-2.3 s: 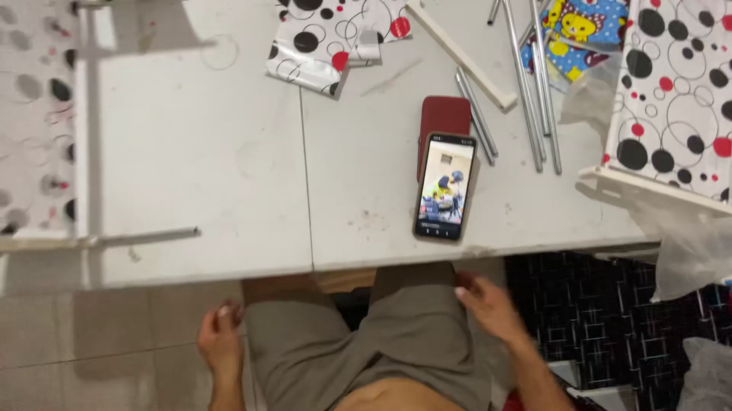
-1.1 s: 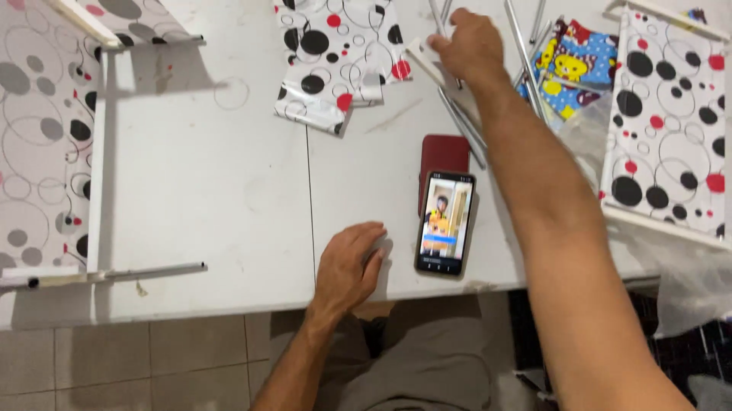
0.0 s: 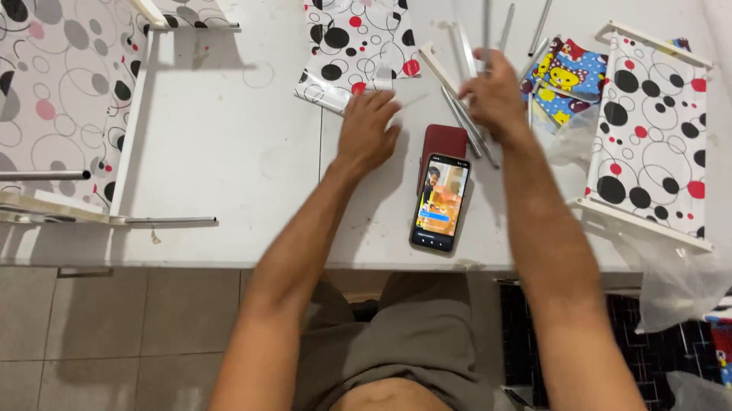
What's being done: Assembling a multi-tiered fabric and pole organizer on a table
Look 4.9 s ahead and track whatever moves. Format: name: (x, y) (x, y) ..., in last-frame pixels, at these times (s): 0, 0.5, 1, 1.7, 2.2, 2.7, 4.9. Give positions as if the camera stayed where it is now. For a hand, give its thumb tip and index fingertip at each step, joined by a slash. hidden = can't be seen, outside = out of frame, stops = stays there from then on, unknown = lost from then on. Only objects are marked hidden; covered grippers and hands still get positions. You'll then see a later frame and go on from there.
polka-dot fabric organizer rack: (69, 108) (69, 108) (69, 108) (69, 108) (69, 108) (69, 108) outside
smartphone: (440, 202) (440, 202) (440, 202) (491, 205) (492, 217) stops
pile of polka-dot fabric sheets: (357, 51) (318, 44) (291, 47) stops
long metal pole: (467, 57) (404, 48) (402, 69) stops
long metal pole: (486, 34) (407, 33) (420, 63) stops
short metal pole: (172, 220) (172, 220) (172, 220) (172, 220) (172, 220) (172, 220) (91, 361)
short metal pole: hidden (520, 150) (520, 150) (520, 150) (526, 132) (506, 145) hidden
short metal pole: hidden (537, 132) (537, 132) (537, 132) (540, 123) (504, 93) (510, 58)
left hand: (397, 124)/(400, 107) (377, 105)/(368, 75) (387, 174)/(388, 136) (465, 262)/(477, 175) (471, 274)/(475, 191) (442, 277)/(443, 220) outside
right hand: (470, 80)/(470, 55) (408, 75)/(404, 64) (475, 87)/(484, 57) (512, 203)/(532, 179) (535, 159)/(545, 145) (512, 121)/(508, 109) (453, 125)/(456, 95)

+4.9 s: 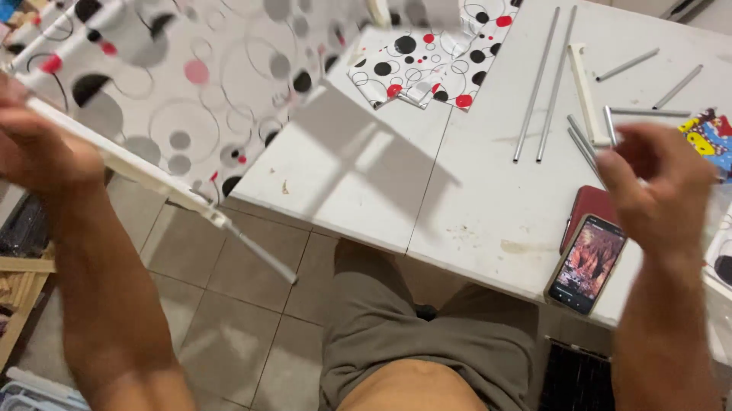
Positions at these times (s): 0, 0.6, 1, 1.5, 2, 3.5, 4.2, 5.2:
polka-dot fabric organizer rack: (183, 91) (266, 81) (266, 90) (237, 79) (212, 61) (308, 58) stops
smartphone: (587, 264) (587, 264) (587, 264) (587, 264) (587, 264) (585, 226) (572, 170) (574, 119)
red phone case: (590, 205) (590, 205) (590, 205) (590, 205) (590, 205) (590, 205) (574, 124) (584, 78)
small polka-dot fabric panel: hidden (446, 108) (427, 154) (419, 214) (442, 88) (484, 59) stops
white plastic connector bar: (588, 96) (588, 96) (588, 96) (588, 96) (588, 96) (588, 96) (588, 96) (617, 65)
short metal pole: hidden (468, 113) (437, 171) (412, 164) (373, 102) (429, 154) stops
short metal pole: hidden (430, 198) (415, 190) (395, 180) (376, 169) (398, 211) stops
short metal pole: (272, 119) (272, 119) (102, 203) (89, 170) hidden hidden hidden hidden
short metal pole: (261, 251) (214, 237) (218, 231) (211, 208) (194, 196) (232, 168) stops
short metal pole: (583, 139) (583, 139) (583, 139) (583, 139) (583, 139) (583, 139) (583, 139) (604, 67)
short metal pole: (650, 112) (650, 112) (650, 112) (650, 112) (650, 112) (650, 112) (650, 112) (684, 105)
left hand: (24, 136)/(42, 114) (185, 187)/(165, 198) (387, 128)/(382, 109) (352, 72)/(353, 80) (328, 48)/(327, 56) (393, 223)/(394, 228) (547, 224)/(552, 154) (548, 162)/(557, 95)
right hand: (601, 153)/(613, 127) (443, 143)/(442, 154) (420, 190)/(440, 214) (427, 223)/(440, 239) (456, 80)/(466, 77) (563, 272)/(630, 232) (559, 204)/(613, 169) (597, 108)/(613, 107)

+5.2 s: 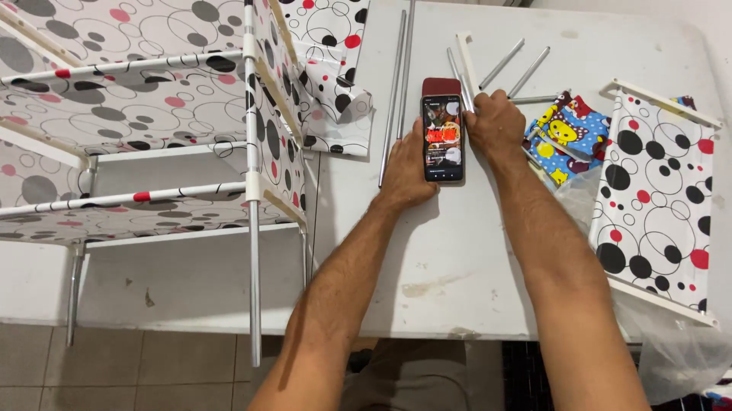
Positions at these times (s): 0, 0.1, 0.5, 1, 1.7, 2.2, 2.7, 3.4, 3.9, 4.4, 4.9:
polka-dot fabric organizer rack: (143, 126) (143, 126) (143, 126) (133, 128) (111, 157) (96, 178) (84, 185) (87, 169) (83, 177) (80, 177) (83, 184)
white plastic connector bar: (469, 71) (483, 69) (518, 97) (509, 112) stops
short metal pole: (255, 285) (255, 285) (255, 285) (240, 285) (320, 300) (311, 293) (280, 227) (317, 234) (313, 238) (310, 241) (309, 243)
short metal pole: (305, 260) (305, 260) (305, 260) (308, 284) (334, 266) (337, 263) (338, 249) (338, 253) (336, 256) stops
short metal pole: (73, 299) (73, 299) (73, 299) (61, 304) (98, 354) (98, 369) (101, 352) (108, 380) (104, 384) (102, 391) (101, 393)
short metal pole: (457, 75) (459, 77) (464, 89) stops
short metal pole: (538, 99) (540, 97) (546, 102) (535, 116) stops
short metal pole: (502, 64) (508, 64) (531, 83) stops
left hand: (433, 184)/(420, 116) (434, 186)/(422, 117) (423, 246)/(432, 200) (196, 219)/(188, 198) (262, 201)/(246, 217) (262, 186)/(240, 204) (256, 166)/(234, 185) (258, 161)/(235, 182) stops
right hand: (465, 113)/(479, 109) (471, 113)/(484, 109) (501, 131)/(514, 127) (249, 263)/(240, 248) (289, 225)/(302, 250) (284, 219)/(279, 245) (283, 206)/(310, 217) (428, 133)/(475, 131) (424, 137)/(468, 132) (417, 165)/(488, 138) (414, 174)/(450, 159)

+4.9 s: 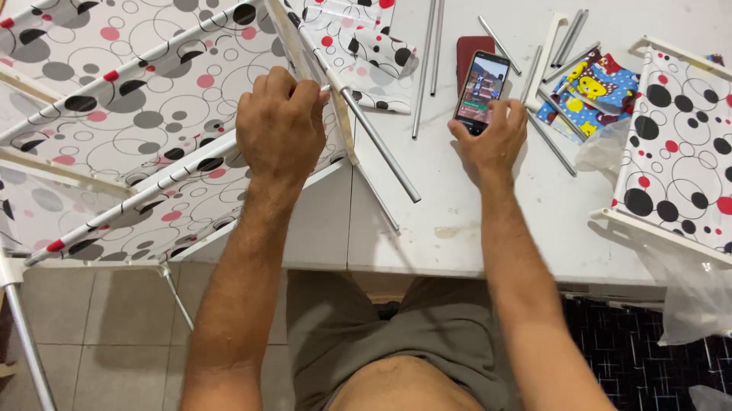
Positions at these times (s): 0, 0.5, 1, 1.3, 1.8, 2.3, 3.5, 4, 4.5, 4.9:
polka-dot fabric organizer rack: (154, 126) (154, 121) (147, 133) (148, 132) (147, 138) (144, 157) (175, 144) (169, 152) (127, 184) (102, 193)
short metal pole: (382, 146) (378, 147) (406, 229) (485, 215) (433, 108) (431, 95) (431, 95) (431, 95) (431, 95) hidden
short metal pole: (379, 200) (377, 202) (372, 214) (373, 211) (374, 209) (363, 205) (398, 93) (398, 93) hidden hidden
short metal pole: (29, 348) (20, 348) (13, 369) (22, 368) (24, 365) outside (37, 374) (23, 348) (144, 375) (348, 234)
short metal pole: (181, 303) (176, 301) (168, 318) (173, 314) (180, 317) (162, 327) (179, 292) (188, 319) (340, 316) (352, 264)
left hand: (324, 86)/(305, 105) (330, 92)/(306, 104) (322, 82)/(302, 95) (329, 84)/(306, 98) (336, 94)/(307, 104) (317, 120)/(314, 118) (215, 295)/(216, 291) (39, 253)/(34, 245) (92, 326)/(47, 302) (306, 226)/(280, 221)
right hand: (454, 121)/(489, 104) (373, 100)/(350, 111) (356, 172)/(355, 190) (473, 200)/(459, 187) (428, 120)/(438, 93) (369, 205)/(369, 214) (410, 157)/(416, 148) (335, 152)/(353, 106) (268, 90)/(276, 40) (344, 149)/(324, 170)

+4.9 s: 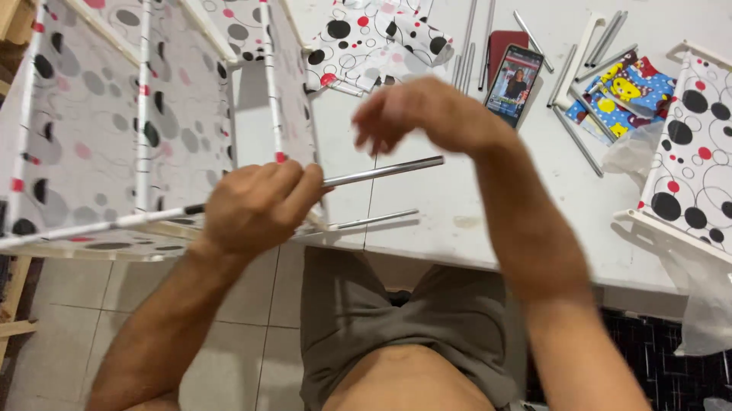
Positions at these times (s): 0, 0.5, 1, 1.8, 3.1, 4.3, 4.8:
polka-dot fabric organizer rack: (154, 126) (167, 132) (161, 131) (159, 140) (169, 122) stops
short metal pole: (383, 172) (396, 162) (479, 70) (477, 77) stops
short metal pole: (377, 219) (383, 202) (377, 196) (379, 203) (375, 217) (472, 71) (472, 71)
left hand: (335, 183)/(311, 177) (349, 176)/(322, 181) (343, 176)/(315, 179) (333, 163)/(312, 182) (383, 223)/(394, 208) unknown
right hand: (382, 103)/(358, 130) (395, 154)/(413, 151) (454, 108)/(468, 84) (486, 95)/(519, 69) (385, 219)/(397, 219) (416, 178)/(419, 157) (407, 201)/(409, 192)

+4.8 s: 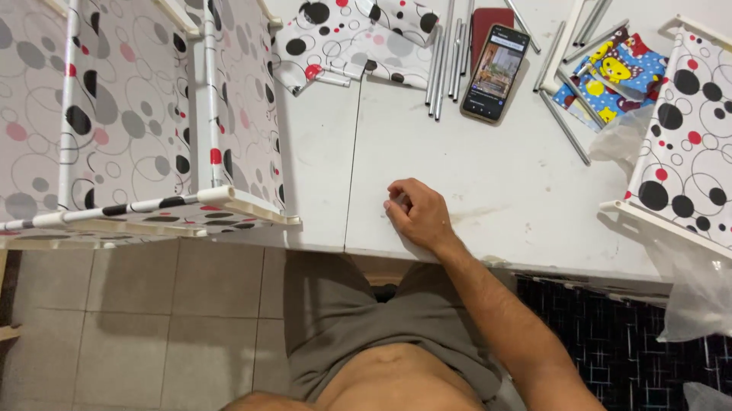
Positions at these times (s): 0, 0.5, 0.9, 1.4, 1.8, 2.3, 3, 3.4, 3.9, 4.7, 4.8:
polka-dot fabric organizer rack: (126, 114) (126, 114) (126, 114) (128, 138) (129, 129) (129, 141) (123, 141) (120, 140) (92, 156) (81, 157) (84, 155)
smartphone: (494, 73) (494, 73) (494, 73) (494, 73) (494, 73) (494, 73) (486, 69) (473, 81) stops
right hand: (388, 201)/(390, 190) (391, 203)/(391, 194) (303, 229)/(300, 201) (205, 230)/(224, 183) (246, 204)/(248, 189) (266, 214)/(238, 181) (472, 85)/(500, 63) (331, 222)/(332, 187) (223, 271)/(246, 258) (244, 343)/(252, 287) (249, 340)/(253, 286)

